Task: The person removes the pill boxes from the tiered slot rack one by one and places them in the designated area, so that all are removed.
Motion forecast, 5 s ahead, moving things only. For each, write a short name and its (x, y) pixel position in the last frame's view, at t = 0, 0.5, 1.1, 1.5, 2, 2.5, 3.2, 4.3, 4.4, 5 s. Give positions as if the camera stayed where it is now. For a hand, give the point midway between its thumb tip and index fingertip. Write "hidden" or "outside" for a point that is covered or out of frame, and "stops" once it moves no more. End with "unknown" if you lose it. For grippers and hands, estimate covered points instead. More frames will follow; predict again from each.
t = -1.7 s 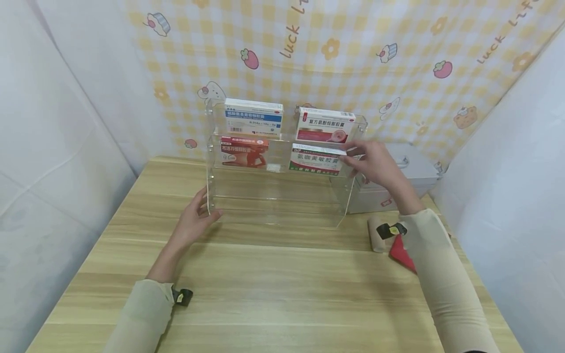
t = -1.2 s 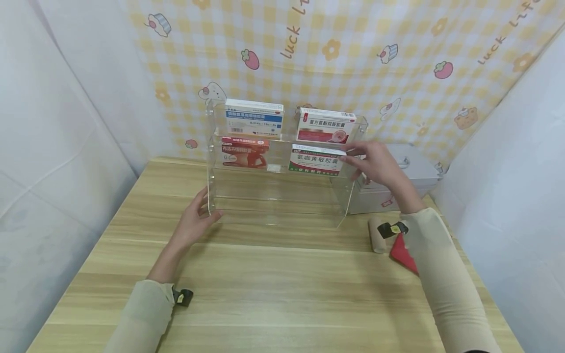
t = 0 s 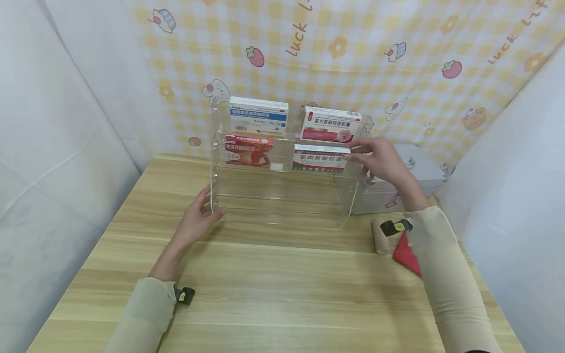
white, green and magenta pill box: (320, 160) (325, 155) (330, 148) (331, 144) (333, 139) (338, 142) (336, 161) (336, 177) (335, 179) (334, 191)
right hand: (343, 153) (347, 147) (353, 141) (357, 136) (361, 133) (368, 135) (365, 147) (363, 164) (362, 168) (360, 179)

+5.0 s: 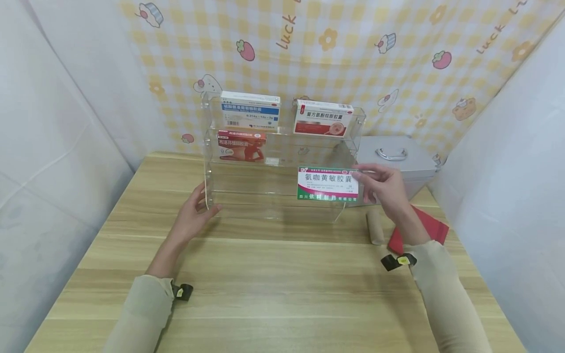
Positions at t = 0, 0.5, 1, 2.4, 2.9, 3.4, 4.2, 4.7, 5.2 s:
white, green and magenta pill box: (328, 184) (326, 197) (326, 208) (320, 231) (321, 234) (320, 236) stops
right hand: (353, 172) (351, 184) (350, 194) (340, 218) (340, 220) (339, 223) (337, 229) stops

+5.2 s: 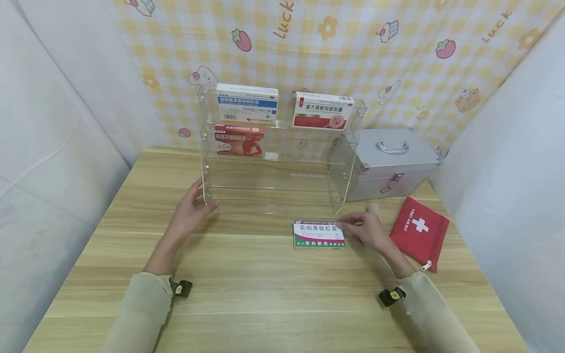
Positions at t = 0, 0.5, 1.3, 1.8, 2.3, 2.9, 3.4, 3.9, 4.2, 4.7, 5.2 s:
right hand: (337, 225) (337, 225) (341, 214) (335, 191) (320, 158) (292, 132) (276, 129) (264, 129) (260, 130) (255, 131) (253, 134)

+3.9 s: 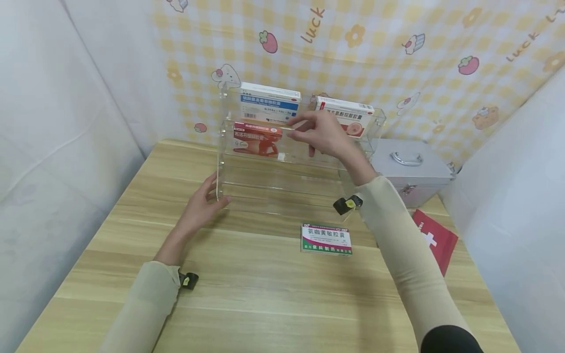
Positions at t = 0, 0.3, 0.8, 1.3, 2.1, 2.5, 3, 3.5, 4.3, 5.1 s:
red and orange pill box: (258, 139) (258, 139) (258, 139) (254, 141) (255, 141) (255, 140) (256, 134) (258, 124) (260, 118) (260, 125)
right hand: (284, 130) (280, 131) (275, 132) (272, 135) (270, 136) (271, 133) (272, 127) (275, 118) (279, 108) (283, 115)

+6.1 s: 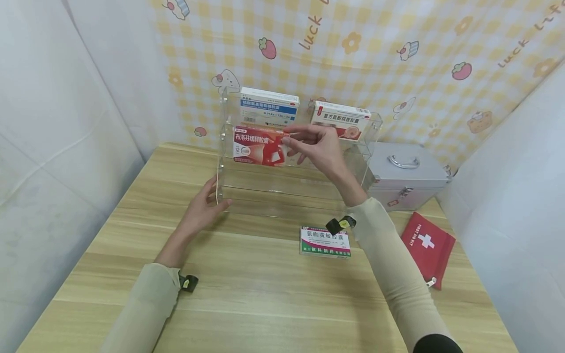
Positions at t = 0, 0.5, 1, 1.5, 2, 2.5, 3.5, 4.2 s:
red and orange pill box: (260, 146) (259, 158) (259, 167) (257, 182) (255, 196) (255, 208) (253, 227) (255, 230)
right hand: (282, 135) (281, 146) (281, 156) (279, 171) (277, 185) (275, 198) (271, 216) (269, 221)

